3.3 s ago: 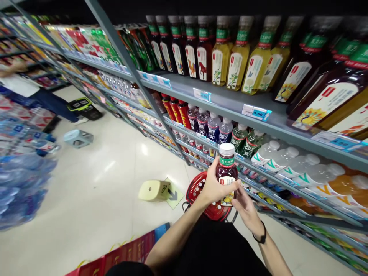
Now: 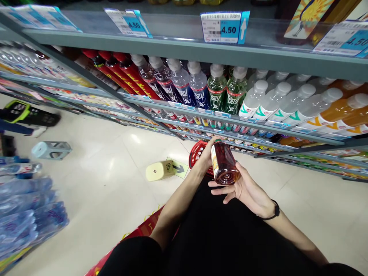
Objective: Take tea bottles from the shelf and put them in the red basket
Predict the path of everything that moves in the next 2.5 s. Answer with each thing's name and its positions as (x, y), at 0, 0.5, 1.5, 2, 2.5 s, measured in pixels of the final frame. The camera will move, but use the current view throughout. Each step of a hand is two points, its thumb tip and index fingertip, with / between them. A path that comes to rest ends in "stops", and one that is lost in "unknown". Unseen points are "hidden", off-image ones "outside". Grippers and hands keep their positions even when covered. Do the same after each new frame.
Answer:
dark tea bottle with peacock label: (223, 162) (217, 154) (227, 170) (229, 179) (215, 174)
left hand: (222, 134)/(223, 141) (209, 126)/(215, 118) (215, 130)/(212, 138) (233, 176)/(232, 168) (214, 173)/(213, 171)
right hand: (232, 162)/(213, 173) (229, 159)/(220, 162) (238, 170)/(227, 210) (226, 172)/(218, 178) (221, 175)/(221, 177)

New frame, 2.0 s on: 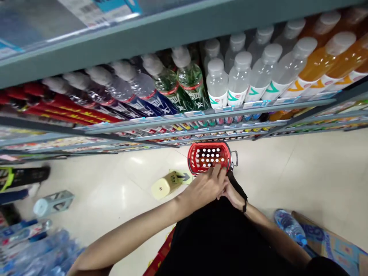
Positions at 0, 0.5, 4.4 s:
dark tea bottle with peacock label: (223, 182) (216, 173) hidden
left hand: (224, 181)/(221, 172) (214, 173)/(213, 171) unknown
right hand: (219, 175)/(214, 183) (222, 172)/(223, 173) (298, 213)/(260, 189)

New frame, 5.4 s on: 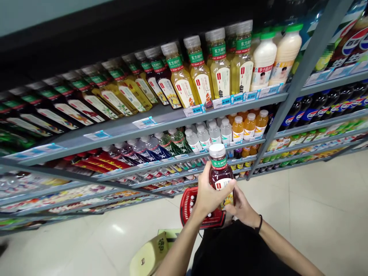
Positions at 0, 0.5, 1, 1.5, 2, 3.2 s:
dark tea bottle with peacock label: (221, 179) (224, 184) (223, 182) (209, 180) (201, 188) (219, 188)
left hand: (234, 183)/(222, 166) (223, 186)/(214, 161) (218, 178)/(215, 160) (187, 163)/(199, 155) (192, 171)/(196, 175) (199, 176)/(203, 174)
right hand: (225, 204)/(220, 182) (238, 200)/(219, 205) (232, 199)/(217, 194) (215, 194)/(212, 184) (215, 192)/(204, 193) (234, 192)/(231, 185)

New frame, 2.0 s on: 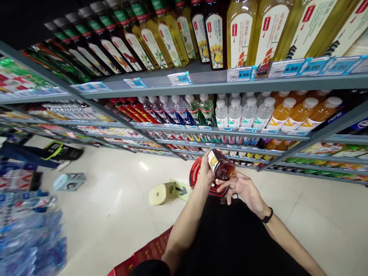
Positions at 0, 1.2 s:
dark tea bottle with peacock label: (221, 165) (238, 172)
left hand: (214, 145)/(217, 151) (222, 153)/(225, 153)
right hand: (237, 175)/(223, 171) (252, 181)/(250, 173)

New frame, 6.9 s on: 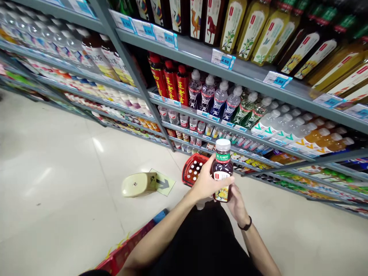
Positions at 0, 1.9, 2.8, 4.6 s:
dark tea bottle with peacock label: (223, 172) (199, 191) (201, 198) (216, 190)
left hand: (234, 179)/(224, 160) (199, 167)/(200, 171) (198, 172)/(209, 168) (220, 191)/(223, 183)
right hand: (229, 185)/(221, 178) (208, 196)/(205, 184) (203, 205)/(187, 227) (225, 185)/(222, 187)

